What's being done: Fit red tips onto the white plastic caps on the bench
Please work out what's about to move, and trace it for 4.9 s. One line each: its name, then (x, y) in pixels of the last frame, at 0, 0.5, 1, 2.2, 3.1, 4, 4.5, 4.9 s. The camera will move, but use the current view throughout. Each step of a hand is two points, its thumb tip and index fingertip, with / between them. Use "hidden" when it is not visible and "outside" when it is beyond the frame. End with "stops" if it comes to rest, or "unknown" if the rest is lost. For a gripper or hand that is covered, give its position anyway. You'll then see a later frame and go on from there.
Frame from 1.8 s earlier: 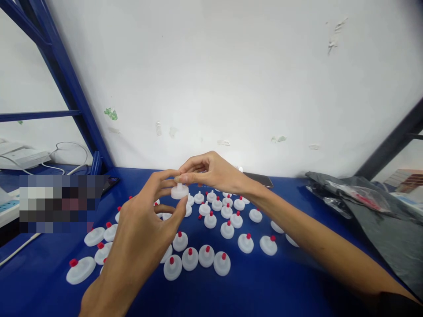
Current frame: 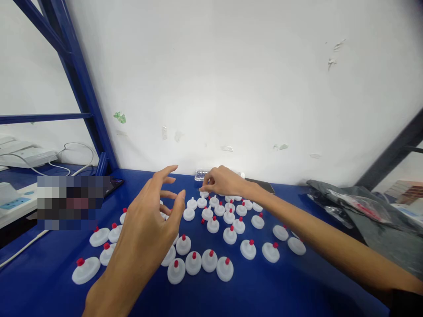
white plastic cap: (202, 203) (189, 190) (181, 188) (187, 196) (203, 203) stops
small red tip: hidden hidden hidden (198, 190) hidden hidden (204, 196) (204, 196)
left hand: (187, 190)/(178, 167) (194, 197)/(187, 177) (186, 196)/(181, 178) (187, 201)/(187, 184) (185, 193)/(184, 181) (186, 194)/(188, 189) stops
right hand: (200, 190)/(206, 190) (194, 183)/(194, 185) (207, 190)/(213, 189) (192, 188)/(189, 189) (199, 193)/(202, 196) (202, 216)/(200, 219) (205, 190)/(204, 191) (204, 199)/(201, 197)

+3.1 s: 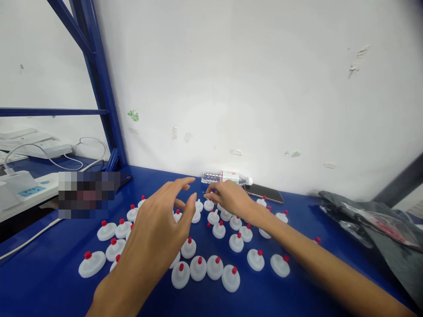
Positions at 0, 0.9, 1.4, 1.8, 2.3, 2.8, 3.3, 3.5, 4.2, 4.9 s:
white plastic cap: (213, 217) (213, 217) (213, 217) (213, 217) (219, 210) (210, 238) (217, 238) (210, 227) (193, 202) (192, 202)
left hand: (196, 193)/(194, 182) (197, 195)/(198, 190) (198, 195)/(198, 191) (198, 196)/(198, 190) (202, 199)/(200, 194) (204, 206)/(203, 205) (203, 206)/(201, 213) (208, 208)/(204, 208) (201, 206)/(195, 197) (197, 207)/(192, 197)
right hand: (206, 194)/(209, 198) (208, 219)/(206, 221) (213, 192)/(212, 193) (211, 202)/(208, 198) (220, 208)/(220, 210) (203, 200)/(207, 208) (218, 242)/(218, 231) (213, 231)/(216, 227) (211, 207)/(216, 204) (211, 200)/(211, 201)

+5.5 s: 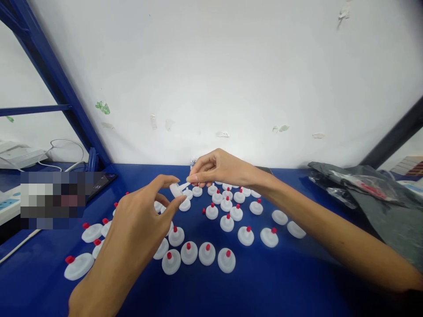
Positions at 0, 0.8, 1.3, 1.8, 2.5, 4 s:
white plastic cap: (176, 190) (202, 194) (203, 199) stops
white plastic cap: (184, 204) (184, 204) (184, 204) (185, 205) (166, 188) (175, 192)
small red tip: (188, 181) hidden hidden hidden hidden (203, 191)
left hand: (182, 193)/(176, 184) (181, 186)/(177, 177) (176, 187)/(179, 189) (167, 187)/(173, 186) (172, 190)/(168, 177) (180, 195)/(175, 182)
right hand: (189, 186)/(189, 184) (194, 191)/(200, 196) (198, 191)/(199, 194) (183, 199)/(182, 195) (196, 201)/(199, 204) (183, 187)/(182, 183)

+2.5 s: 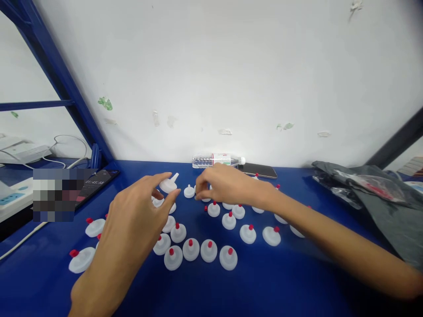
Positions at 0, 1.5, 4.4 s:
white plastic cap: (169, 185) (176, 189) hidden
left hand: (174, 187)/(170, 174) (183, 192)/(177, 178) (182, 190)/(190, 192)
right hand: (198, 198)/(201, 201) (185, 183)/(185, 180) (246, 185)/(244, 187)

